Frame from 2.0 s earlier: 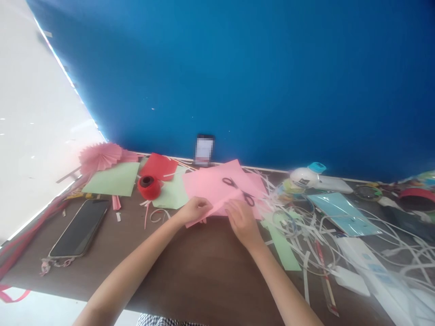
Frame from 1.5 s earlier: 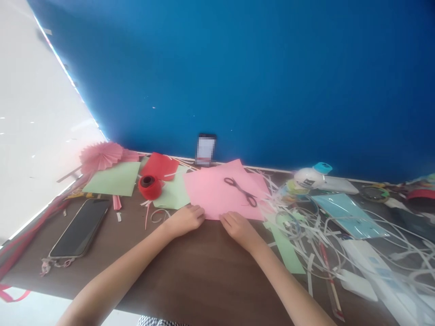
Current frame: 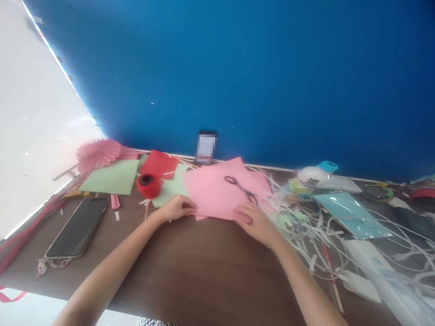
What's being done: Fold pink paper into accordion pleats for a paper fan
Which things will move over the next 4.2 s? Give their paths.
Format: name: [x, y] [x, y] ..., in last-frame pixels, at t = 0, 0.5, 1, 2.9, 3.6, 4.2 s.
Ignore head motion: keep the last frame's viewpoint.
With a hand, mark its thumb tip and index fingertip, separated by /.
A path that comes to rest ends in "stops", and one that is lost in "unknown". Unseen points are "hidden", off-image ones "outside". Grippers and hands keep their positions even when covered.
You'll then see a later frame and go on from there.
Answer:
pleated pink paper with green edges: [217, 213] [215, 214] [216, 214] [207, 216] [204, 218] [203, 219]
left hand: [195, 210]/[196, 212] [193, 208]/[195, 211] [187, 208]/[193, 212] [187, 210]/[194, 216] [190, 217]/[189, 223] [189, 220]/[188, 224]
right hand: [236, 215]/[233, 214] [227, 212]/[227, 218] [230, 214]/[230, 218] [211, 215]/[211, 221] [212, 221]/[211, 227] [213, 222]/[211, 228]

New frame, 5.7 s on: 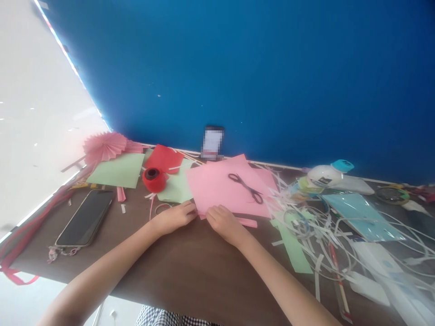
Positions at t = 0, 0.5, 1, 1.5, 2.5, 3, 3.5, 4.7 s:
pleated pink paper with green edges: [205, 215] [206, 215] [212, 219] [224, 226] [218, 207] [211, 222] [230, 215] [222, 216]
left hand: [190, 215]/[198, 217] [190, 220]/[194, 222] [203, 217]/[202, 217] [199, 215]/[200, 219] [212, 198]/[213, 195] [221, 210]/[223, 209] [220, 210]/[223, 212] [202, 211]/[198, 213]
right hand: [212, 215]/[211, 221] [210, 217]/[207, 220] [211, 219]/[210, 219] [218, 221]/[218, 228] [223, 214]/[221, 215] [221, 229]/[209, 227] [224, 225]/[218, 225] [225, 217]/[226, 222]

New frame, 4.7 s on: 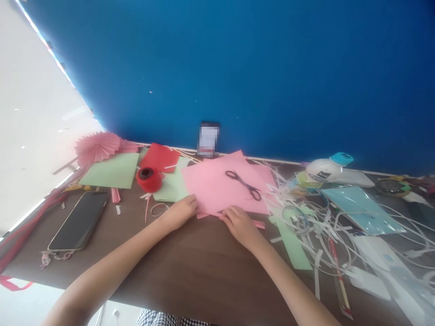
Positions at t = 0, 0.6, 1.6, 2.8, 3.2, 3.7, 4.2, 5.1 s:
pleated pink paper with green edges: [219, 214] [221, 213] [223, 214] [210, 213] [209, 207] [196, 203] [191, 200] [195, 200]
left hand: [199, 209]/[195, 212] [196, 205]/[196, 204] [200, 206]/[201, 204] [199, 197]/[203, 198] [209, 210]/[212, 205] [208, 208]/[208, 201] [203, 202]/[204, 199] [199, 196]/[206, 193]
right hand: [223, 215]/[223, 220] [222, 210]/[226, 213] [223, 213]/[223, 218] [214, 216]/[215, 219] [217, 212]/[215, 214] [218, 211]/[219, 213] [219, 207]/[221, 207] [221, 207]/[224, 203]

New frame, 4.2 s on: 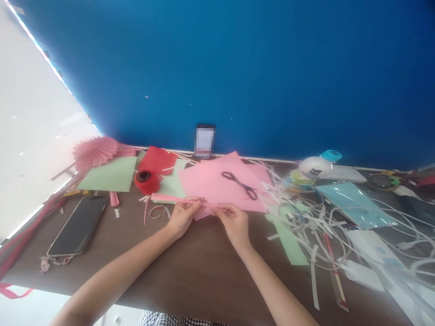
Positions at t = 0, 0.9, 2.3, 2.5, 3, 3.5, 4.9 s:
pleated pink paper with green edges: [189, 201] [193, 200] [213, 200] [213, 201] [209, 199] [216, 195] [212, 192]
left hand: [200, 202]/[202, 199] [197, 197]/[203, 194] [186, 195]/[186, 195] [185, 196]/[184, 196] [182, 191]/[180, 186] [188, 177]/[188, 176] [209, 183]/[208, 179]
right hand: [216, 207]/[218, 207] [218, 207]/[221, 203] [240, 202]/[243, 202] [240, 202]/[243, 202] [234, 203]/[236, 203] [239, 202]/[242, 201] [230, 201]/[229, 199]

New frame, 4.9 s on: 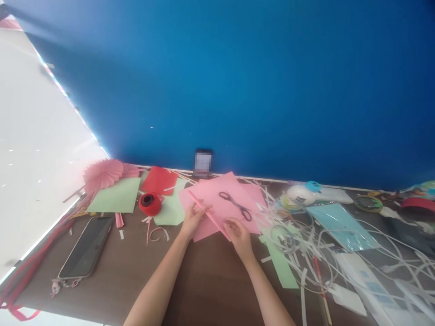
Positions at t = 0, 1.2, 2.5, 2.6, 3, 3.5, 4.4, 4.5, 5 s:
pleated pink paper with green edges: [209, 216] [213, 220] [216, 222] [218, 222] [217, 221] [217, 221] [221, 222] stops
left hand: [206, 207]/[205, 202] [212, 213]/[210, 212] [219, 220]/[213, 215] [219, 219]/[214, 213] [216, 217]/[212, 212] [216, 216]/[215, 219] [219, 218]/[217, 221] [220, 218]/[217, 221] [218, 218]/[214, 217]
right hand: [225, 225]/[225, 222] [217, 229]/[216, 227] [219, 225]/[218, 227] [220, 224]/[219, 226] [221, 227]/[218, 224] [222, 227]/[220, 224] [224, 225]/[222, 221] [225, 223]/[224, 222] [231, 221]/[231, 221]

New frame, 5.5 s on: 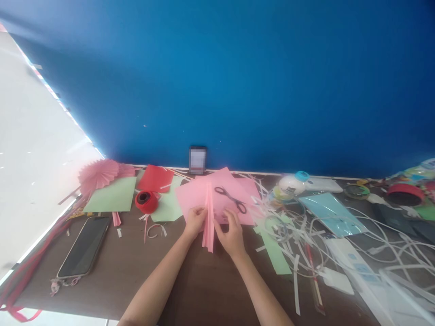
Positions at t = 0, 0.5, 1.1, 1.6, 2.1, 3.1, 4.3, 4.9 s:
pleated pink paper with green edges: [209, 217] [213, 219] [216, 215] [218, 212] [216, 216] [218, 223] [222, 226] [222, 223]
left hand: [210, 208]/[212, 212] [211, 210]/[213, 214] [212, 209]/[212, 208] [201, 204]/[202, 202] [206, 207]/[205, 201] [210, 209]/[210, 207] [215, 213]/[211, 208] [214, 215]/[211, 204]
right hand: [217, 220]/[221, 211] [212, 225]/[211, 216] [216, 219]/[217, 223] [231, 213]/[232, 215] [222, 218]/[222, 214] unknown

